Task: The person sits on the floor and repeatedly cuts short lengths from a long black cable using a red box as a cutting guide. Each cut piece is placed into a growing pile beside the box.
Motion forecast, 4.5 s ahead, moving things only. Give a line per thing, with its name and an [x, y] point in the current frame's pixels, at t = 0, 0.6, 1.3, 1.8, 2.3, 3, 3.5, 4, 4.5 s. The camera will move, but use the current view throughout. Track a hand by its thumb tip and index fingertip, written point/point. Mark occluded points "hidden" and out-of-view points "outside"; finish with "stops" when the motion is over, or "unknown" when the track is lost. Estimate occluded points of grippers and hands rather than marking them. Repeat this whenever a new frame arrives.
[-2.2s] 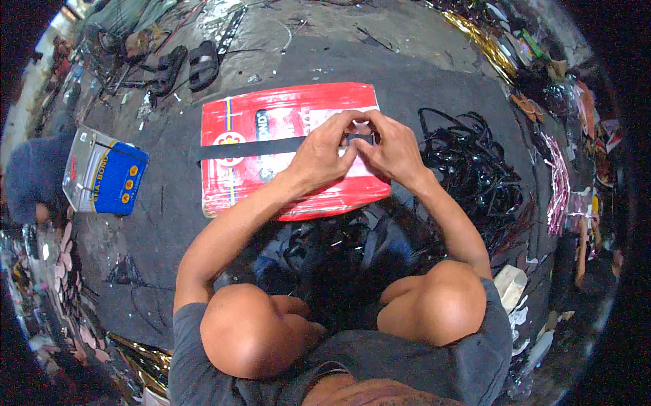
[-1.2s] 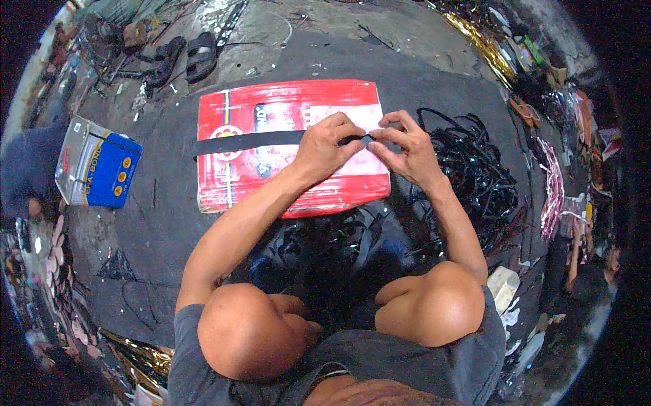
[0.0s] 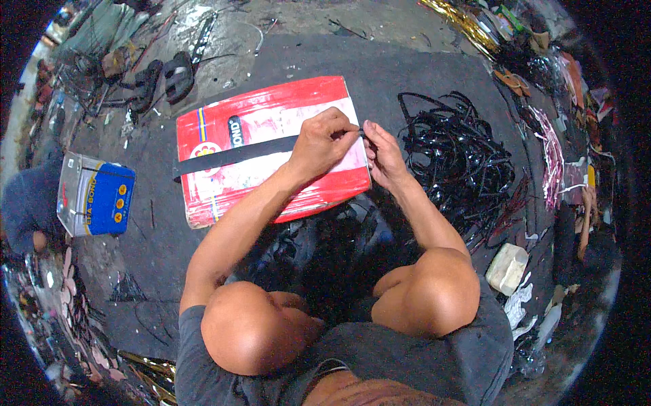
black strap: [249, 151] [273, 149] [287, 142] [371, 144] [378, 154] hidden hidden hidden hidden
black strap: hidden hidden hidden hidden hidden hidden [339, 186] [391, 159] [434, 152]
left hand: [355, 133]/[353, 131] [353, 135]/[352, 131] [350, 134]/[350, 131] [354, 131]/[353, 129] [347, 141]/[358, 131] [315, 257]/[314, 247] [320, 212]/[324, 201] [313, 196]/[314, 201] [332, 266]/[350, 230]
right hand: [370, 121]/[366, 134] [371, 123]/[375, 126] [363, 101]/[360, 106] [380, 137]/[384, 142] [389, 143]/[395, 144] [490, 112]/[495, 110] [351, 208]/[337, 171] [438, 122]/[436, 114] [494, 104]/[495, 97]

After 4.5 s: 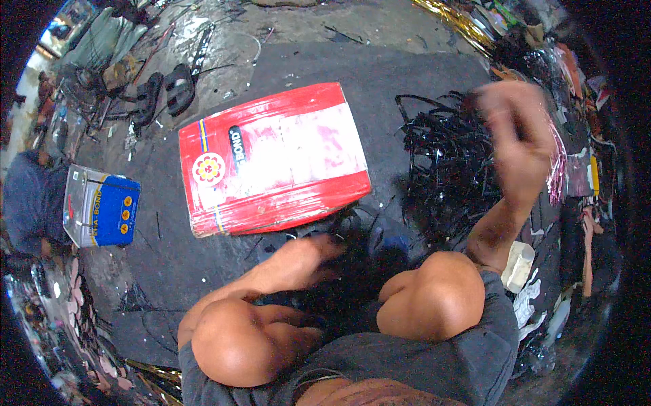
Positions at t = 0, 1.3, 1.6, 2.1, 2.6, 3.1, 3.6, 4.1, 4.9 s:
black strap: [432, 152] [232, 169] [234, 170] [233, 164] [235, 162] [243, 166] [256, 158] [371, 144] [370, 146]
left hand: [335, 271]/[352, 235] [323, 147]/[323, 116] [331, 144]/[330, 134] [332, 143]/[331, 134] [331, 138]/[328, 135] [344, 138]/[342, 137] [347, 135]/[345, 134] [353, 134]/[352, 132] [351, 134]/[350, 132]
right hand: [490, 99]/[491, 91] [330, 141]/[333, 123] [341, 141]/[344, 130] [347, 144]/[345, 130] [345, 135]/[347, 127] [355, 126]/[360, 135] [353, 100]/[360, 106] [387, 146]/[393, 147] [377, 135]/[379, 141]

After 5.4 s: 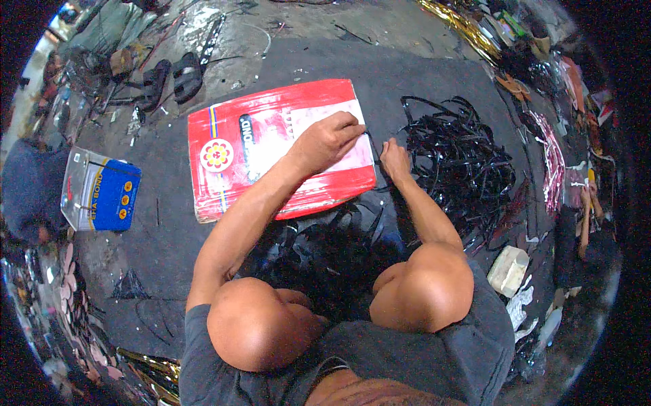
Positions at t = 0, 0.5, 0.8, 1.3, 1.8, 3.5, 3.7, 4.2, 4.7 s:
black strap: hidden hidden hidden [374, 203] [325, 196] [245, 163] [243, 153] stops
left hand: [355, 139]/[361, 131] [358, 149]/[374, 130] [346, 249]/[352, 237] [361, 213]/[356, 216] [349, 203]/[335, 172] [342, 140]/[339, 134] [340, 136]/[338, 130] [342, 138]/[340, 129] [339, 133]/[338, 129]
right hand: [385, 142]/[390, 146] [405, 148]/[407, 146] [450, 134]/[450, 133] [368, 212]/[355, 183] [339, 192]/[342, 171] [356, 142]/[358, 130] [357, 138]/[356, 125] [358, 140]/[355, 128] [355, 132]/[358, 124]

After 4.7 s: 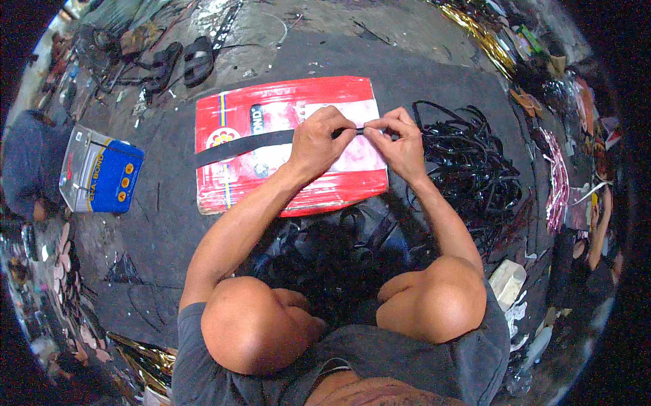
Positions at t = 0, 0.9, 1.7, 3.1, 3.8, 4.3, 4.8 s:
black strap: [249, 143] [262, 146] [295, 136] [386, 154] hidden hidden hidden
left hand: [352, 131]/[350, 128] [375, 131]/[375, 127] [375, 131]/[373, 128] [368, 141]/[381, 133] [336, 254]/[341, 246] [343, 251]/[345, 246] [331, 261]/[336, 245]
right hand: [368, 132]/[371, 124] [394, 120]/[386, 132] [398, 137]/[401, 141] [395, 144]/[400, 147] [493, 128]/[495, 126] [351, 242]/[344, 237] [364, 250]/[365, 236]

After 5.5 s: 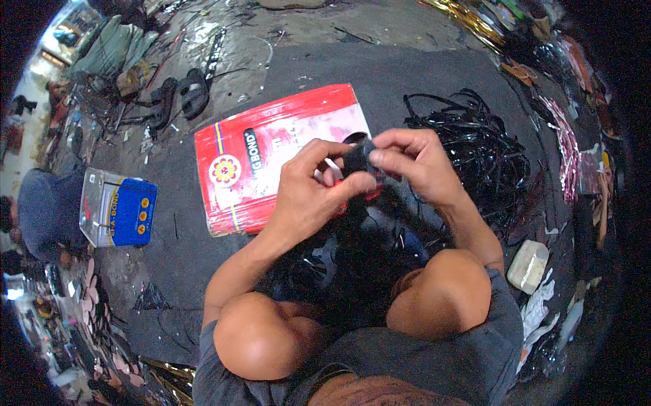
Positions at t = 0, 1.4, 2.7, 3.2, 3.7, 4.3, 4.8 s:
black strap: [359, 158] [532, 154] [248, 174] [248, 171] [250, 169] [250, 169] [259, 167]
left hand: [365, 183]/[347, 171] [356, 277]/[364, 255] [347, 142]/[343, 128] [347, 142]/[344, 135] [345, 142]/[344, 135] [344, 136]/[340, 133] [361, 133]/[359, 131]
right hand: [376, 153]/[370, 153] [548, 161]/[537, 145] [355, 136]/[357, 126] [360, 141]/[361, 133] [360, 139]/[362, 130] [358, 133]/[364, 124] [375, 122]/[374, 135]

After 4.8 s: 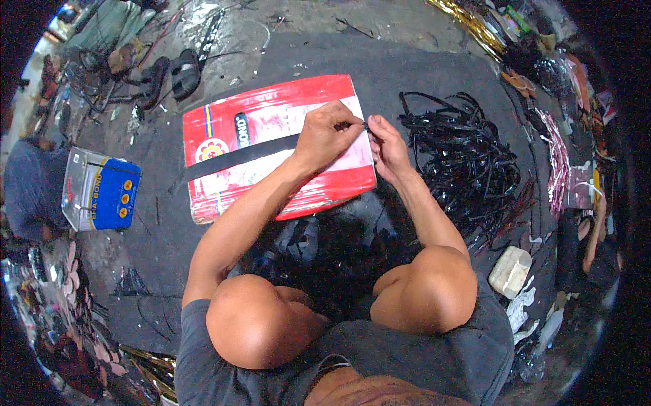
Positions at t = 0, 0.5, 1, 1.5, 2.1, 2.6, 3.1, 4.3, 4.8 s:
black strap: [249, 153] [258, 151] [296, 135] [298, 134] [381, 140] [390, 147] hidden hidden hidden
black strap: hidden hidden hidden hidden hidden hidden hidden [243, 152] [300, 160]
left hand: [357, 127]/[356, 124] [355, 129]/[354, 126] [358, 127]/[356, 126] [358, 127]/[358, 125] [359, 127]/[357, 124] [355, 143]/[367, 126] [343, 256]/[349, 243] [146, 60]/[164, 37] [288, 171]/[285, 130]
right hand: [372, 117]/[370, 130] [369, 105]/[373, 108] [403, 130]/[405, 137] [372, 109]/[371, 118] [400, 136]/[406, 139] [412, 140]/[417, 140] [487, 116]/[492, 117] [323, 244]/[319, 235] [339, 187]/[332, 152]

